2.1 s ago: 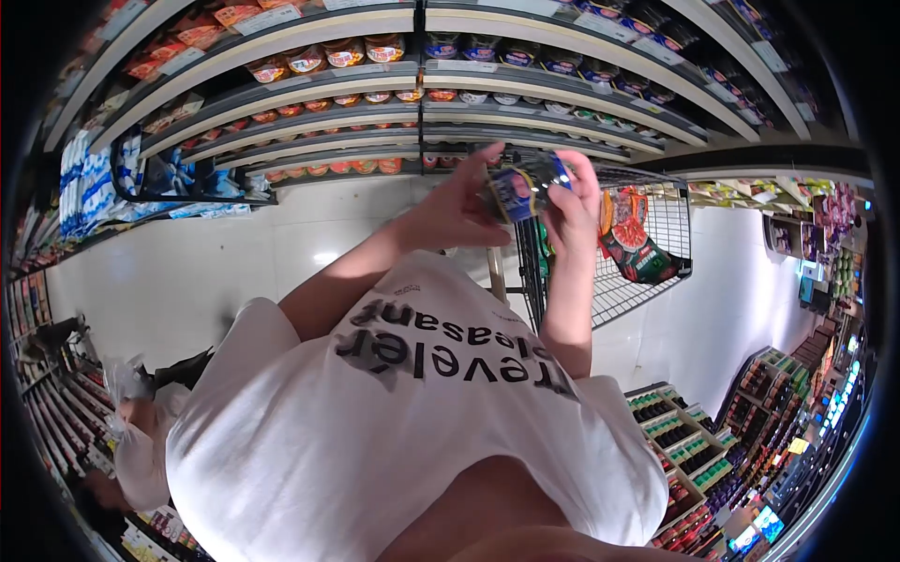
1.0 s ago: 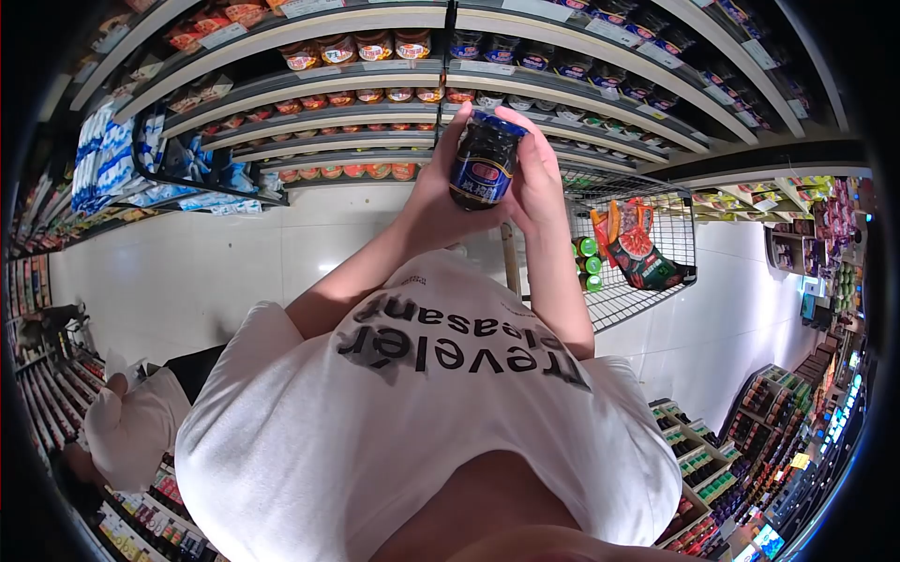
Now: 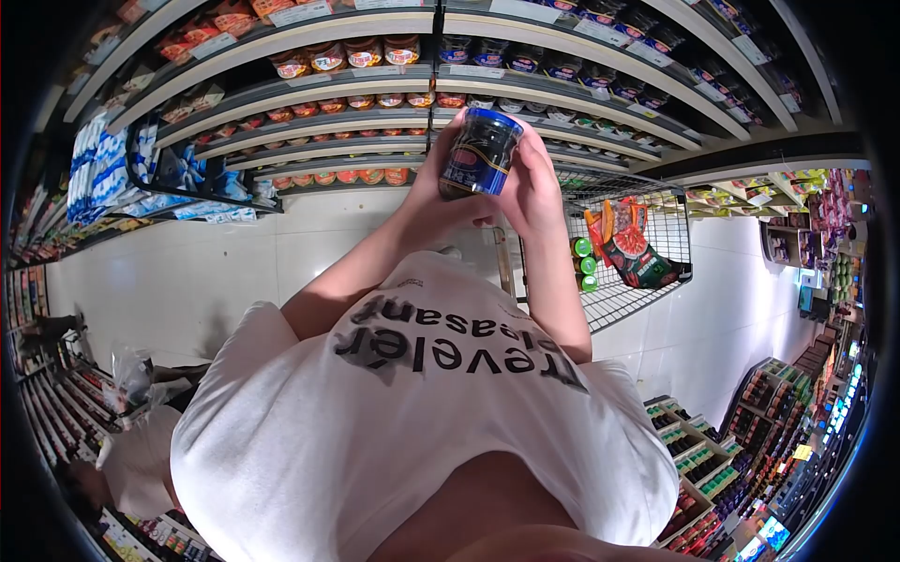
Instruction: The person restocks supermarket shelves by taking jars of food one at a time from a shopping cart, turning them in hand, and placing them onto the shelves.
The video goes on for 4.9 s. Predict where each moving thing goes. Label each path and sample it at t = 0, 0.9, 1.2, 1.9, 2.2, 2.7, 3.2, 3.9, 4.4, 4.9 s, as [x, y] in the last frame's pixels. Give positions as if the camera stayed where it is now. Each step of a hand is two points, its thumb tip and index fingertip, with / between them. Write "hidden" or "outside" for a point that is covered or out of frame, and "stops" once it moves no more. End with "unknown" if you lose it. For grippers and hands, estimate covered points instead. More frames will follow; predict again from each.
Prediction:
dark jar with blue lid and label: [480, 153] [657, 119] [708, 77] [702, 69] [692, 65] [689, 61] hidden hidden hidden hidden
wire shopping cart: [609, 251] [609, 251] [618, 250] [617, 243] [616, 243] [611, 248] [609, 242] [561, 267] [520, 278] [538, 321]
left hand: [493, 207]/[466, 123] [542, 218]/[546, 154] [517, 243]/[524, 206] [520, 243]/[517, 212] [520, 243]/[517, 214] [517, 242]/[516, 214] [510, 244]/[509, 224] [442, 264]/[442, 240] [407, 300]/[408, 276] [432, 361]/[429, 333]
right hand: [522, 138]/[498, 115] [665, 110]/[678, 105] [712, 77]/[729, 82] [691, 55]/[712, 58] [682, 53]/[695, 57] [678, 50]/[687, 54] [581, 216]/[578, 234] [504, 272]/[494, 285] [479, 304]/[478, 313] [498, 350]/[496, 356]

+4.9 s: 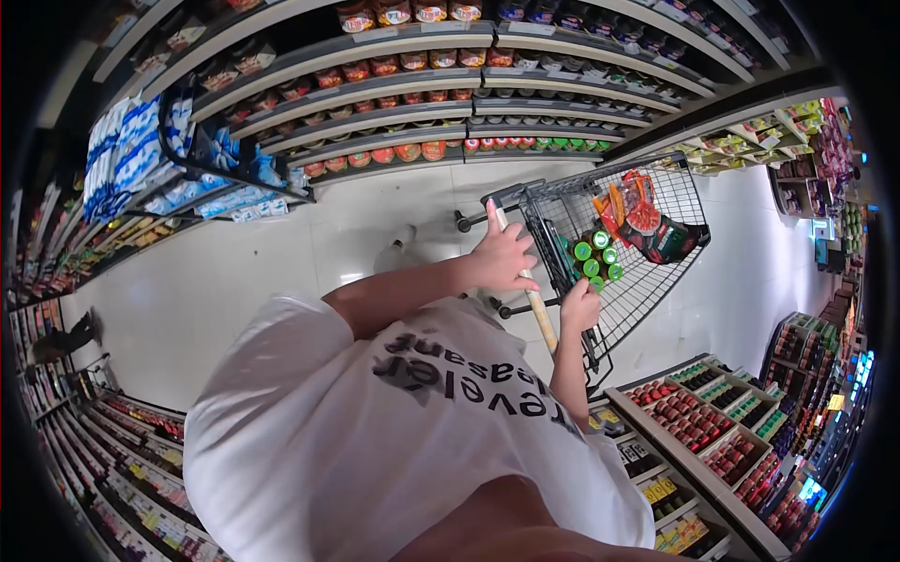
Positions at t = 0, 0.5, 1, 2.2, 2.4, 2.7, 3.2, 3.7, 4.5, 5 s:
wire shopping cart: [613, 250] [636, 306] [667, 331] [718, 333] [723, 321] [730, 299] [736, 266] [740, 249] [756, 232] [759, 230]
left hand: [534, 289]/[523, 265] [572, 355]/[562, 332] [611, 372]/[605, 348] [689, 363]/[679, 344] [697, 347]/[688, 329] [707, 324]/[698, 305] [717, 286]/[705, 269] [722, 259]/[711, 243] [735, 232]/[723, 219] [738, 231]/[726, 218]
right hand: [585, 279]/[580, 290] [614, 332]/[607, 339] [645, 354]/[638, 356] [705, 347]/[696, 350] [712, 336]/[703, 338] [720, 315]/[711, 319] [727, 281]/[718, 287] [730, 259]/[721, 267] [740, 236]/[731, 245] [744, 234]/[734, 243]

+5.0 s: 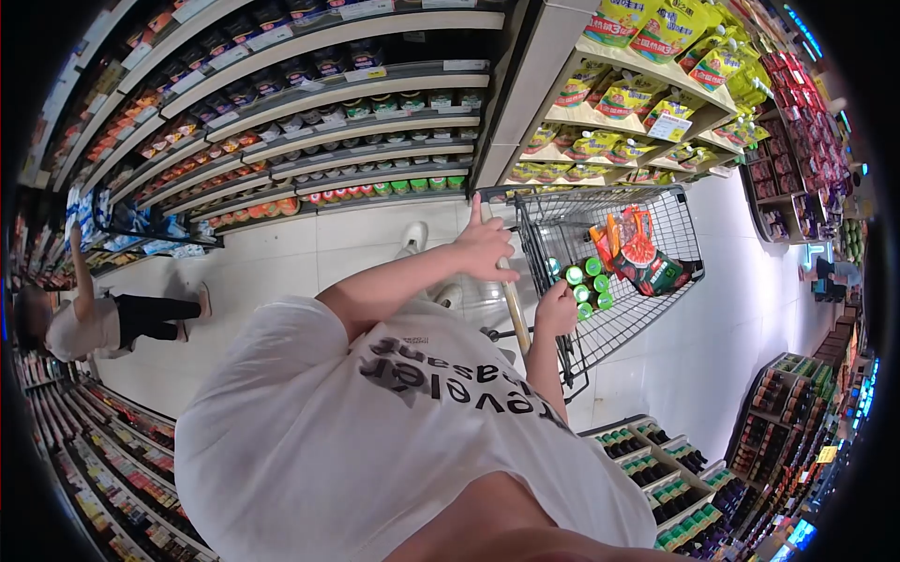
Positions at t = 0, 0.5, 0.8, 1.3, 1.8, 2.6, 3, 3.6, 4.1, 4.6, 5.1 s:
wire shopping cart: [606, 273] [599, 276] [589, 280] [579, 283] [582, 276] [596, 265] [594, 260] [596, 257] [601, 261] stops
pickle jar with dark green lid: [554, 267] [554, 267] [554, 267] [554, 267] [554, 267] [534, 276] [535, 278] [532, 266] [567, 246] [575, 184] [515, 186]
left hand: [513, 280]/[500, 261] [510, 282]/[496, 262] [501, 282]/[487, 263] [486, 284]/[476, 267] [483, 284]/[471, 266] [483, 286]/[466, 269] [483, 283]/[465, 265] [485, 278]/[468, 262] [487, 270]/[474, 250] [504, 218]/[506, 167] [504, 250]/[517, 133]
right hand: [565, 281]/[557, 295] [562, 283]/[553, 295] [551, 287]/[545, 299] [538, 292]/[529, 308] [535, 289]/[529, 304] [534, 270]/[549, 268] [528, 275]/[541, 281] [524, 260]/[538, 269] [565, 239]/[581, 245] [592, 190]/[607, 168] [551, 177]/[525, 122]

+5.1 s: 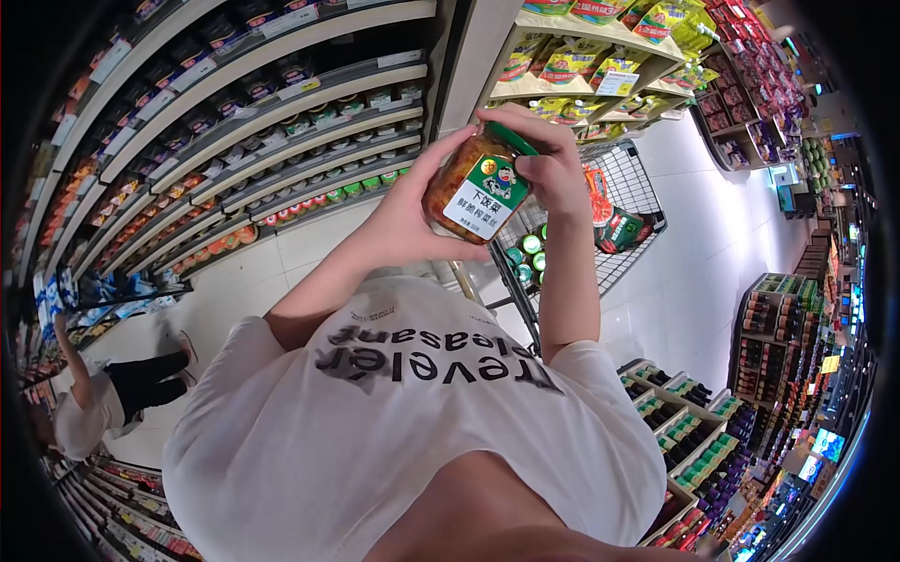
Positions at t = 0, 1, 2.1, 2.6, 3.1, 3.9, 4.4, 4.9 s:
pickle jar with dark green lid: [481, 185] [432, 173] [375, 139] [358, 62] [354, 57] [337, 66] stops
left hand: [484, 256]/[475, 131] [401, 196]/[451, 159] [386, 179]/[356, 105] [323, 132]/[297, 103] [308, 136]/[291, 117] [293, 112]/[279, 99] [309, 119]/[294, 102] [402, 164]/[401, 152]
right hand: [518, 171]/[483, 119] [476, 125]/[459, 136] [363, 137]/[375, 114] [352, 43]/[366, 59] [359, 36]/[364, 39] [319, 69]/[329, 57] [330, 69]/[339, 47] [500, 189]/[507, 185]

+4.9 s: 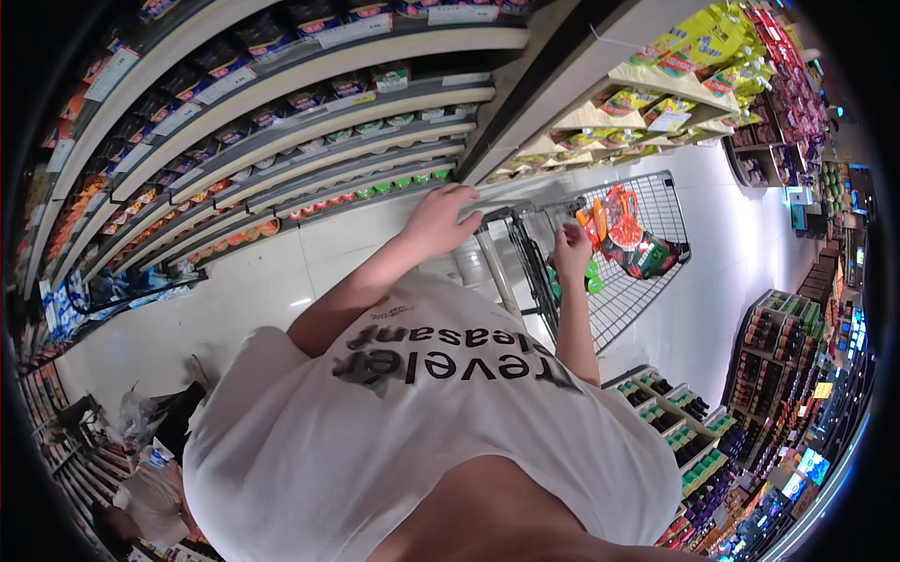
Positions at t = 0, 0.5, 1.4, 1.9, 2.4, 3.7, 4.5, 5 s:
wire shopping cart: [598, 256] [588, 269] [589, 270] [588, 256] [592, 253] [632, 299] [604, 279] [581, 259]
pickle jar with dark green lid: [551, 281] [551, 281] [544, 283] [544, 280] [546, 280] [593, 316] [535, 268] [419, 179]
left hand: [478, 216]/[475, 198] [523, 279]/[519, 266] [514, 295]/[516, 280] [516, 291]/[519, 276] [518, 289]/[521, 274] [566, 338]/[602, 284] [502, 251]/[557, 263] [367, 159]/[455, 181]
right hand: [556, 230]/[561, 225] [555, 296]/[551, 298] [541, 285]/[546, 292] [535, 273]/[552, 287] [536, 275]/[547, 286] [604, 318]/[602, 287] [553, 284]/[556, 287] [535, 283]/[534, 306]

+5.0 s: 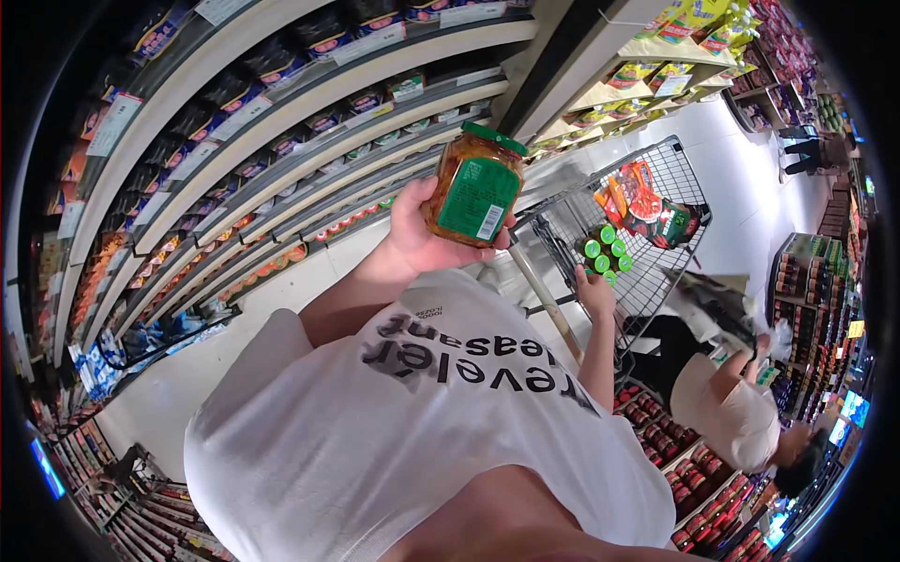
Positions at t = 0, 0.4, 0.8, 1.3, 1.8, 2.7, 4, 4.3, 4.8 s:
wire shopping cart: [616, 236] [603, 244] [594, 258] [590, 256] [596, 241] stops
pickle jar with dark green lid: [475, 185] [436, 197] [429, 238] [407, 244] [404, 221] [438, 190] [466, 85] [468, 70] [464, 67]
left hand: [419, 173]/[508, 182] [383, 182]/[469, 195] [377, 229]/[458, 231] [357, 240]/[438, 234] [406, 248]/[412, 187] [439, 251]/[408, 162] [426, 139]/[394, 80] [412, 126]/[397, 80] [402, 123]/[396, 81]
right hand: [577, 266]/[578, 288] [563, 275]/[565, 298] [546, 282]/[549, 302] [531, 283]/[536, 301] [469, 256]/[481, 213] [448, 181]/[439, 166] [473, 74]/[478, 73] [476, 49]/[483, 54] [456, 55]/[469, 44]

